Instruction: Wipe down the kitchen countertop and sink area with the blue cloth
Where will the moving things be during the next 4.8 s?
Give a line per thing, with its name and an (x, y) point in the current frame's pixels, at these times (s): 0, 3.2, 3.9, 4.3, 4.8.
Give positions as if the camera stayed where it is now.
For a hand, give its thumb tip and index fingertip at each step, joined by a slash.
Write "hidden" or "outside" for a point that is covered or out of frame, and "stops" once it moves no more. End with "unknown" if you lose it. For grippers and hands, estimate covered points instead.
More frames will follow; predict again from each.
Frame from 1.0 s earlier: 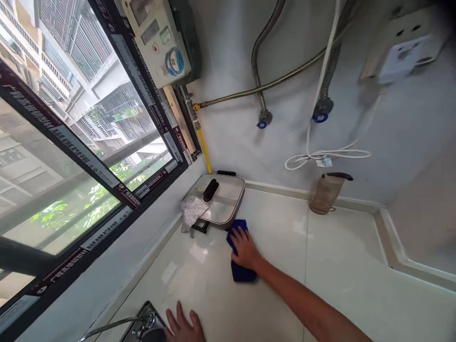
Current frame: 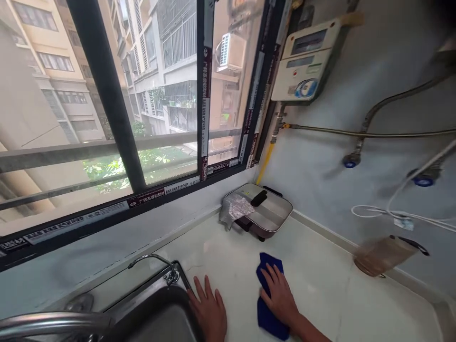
blue cloth: (272, 294) (197, 239) (271, 301) outside outside
left hand: (211, 292)/(205, 277) (208, 247)/(201, 237) (286, 331)/(278, 304) outside outside
right hand: (262, 288)/(261, 271) outside outside outside outside

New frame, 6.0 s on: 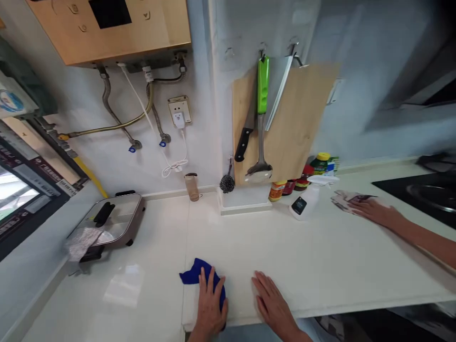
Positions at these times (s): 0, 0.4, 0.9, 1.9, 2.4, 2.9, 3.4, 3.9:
blue cloth: (207, 285) (282, 285) (278, 254) (224, 263) (225, 242) (219, 247) (216, 243) (262, 255)
left hand: (219, 299)/(222, 279) (299, 336)/(309, 308) (291, 271)/(294, 252) (224, 258)/(216, 252) (223, 228)/(216, 228) (201, 238)/(197, 230) (228, 248)/(224, 236) (273, 272)/(276, 257)
right hand: (259, 298)/(252, 279) (307, 290)/(307, 275) (310, 284)/(310, 269) (314, 284)/(313, 271) (313, 281)/(311, 269) (313, 283)/(312, 269) (314, 283)/(310, 266) (310, 281)/(308, 263)

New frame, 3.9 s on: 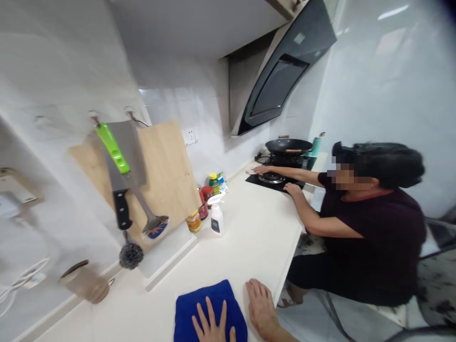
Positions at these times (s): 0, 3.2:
left hand: (227, 328)/(222, 305) outside/(231, 318)
right hand: (254, 304)/(245, 285) (241, 310)/(238, 289)

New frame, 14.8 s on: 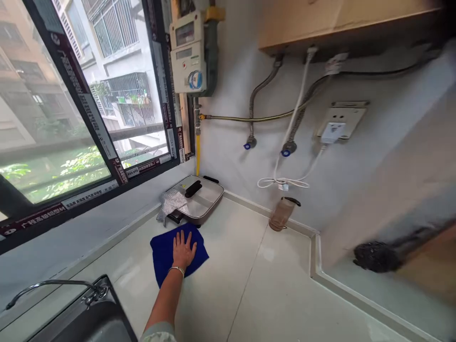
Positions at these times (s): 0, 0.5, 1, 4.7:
blue cloth: (178, 253) (219, 288) outside (271, 279)
left hand: (195, 243)/(190, 233) (239, 286)/(237, 266) outside/(246, 333) (288, 287)/(292, 272)

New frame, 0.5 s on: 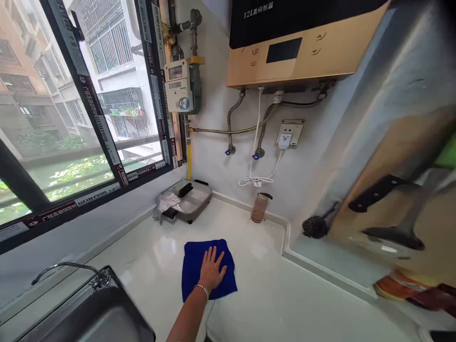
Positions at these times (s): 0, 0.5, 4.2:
blue cloth: (209, 269) (206, 312) (251, 259)
left hand: (225, 266)/(223, 251) (225, 319)/(228, 297) (264, 264)/(267, 252)

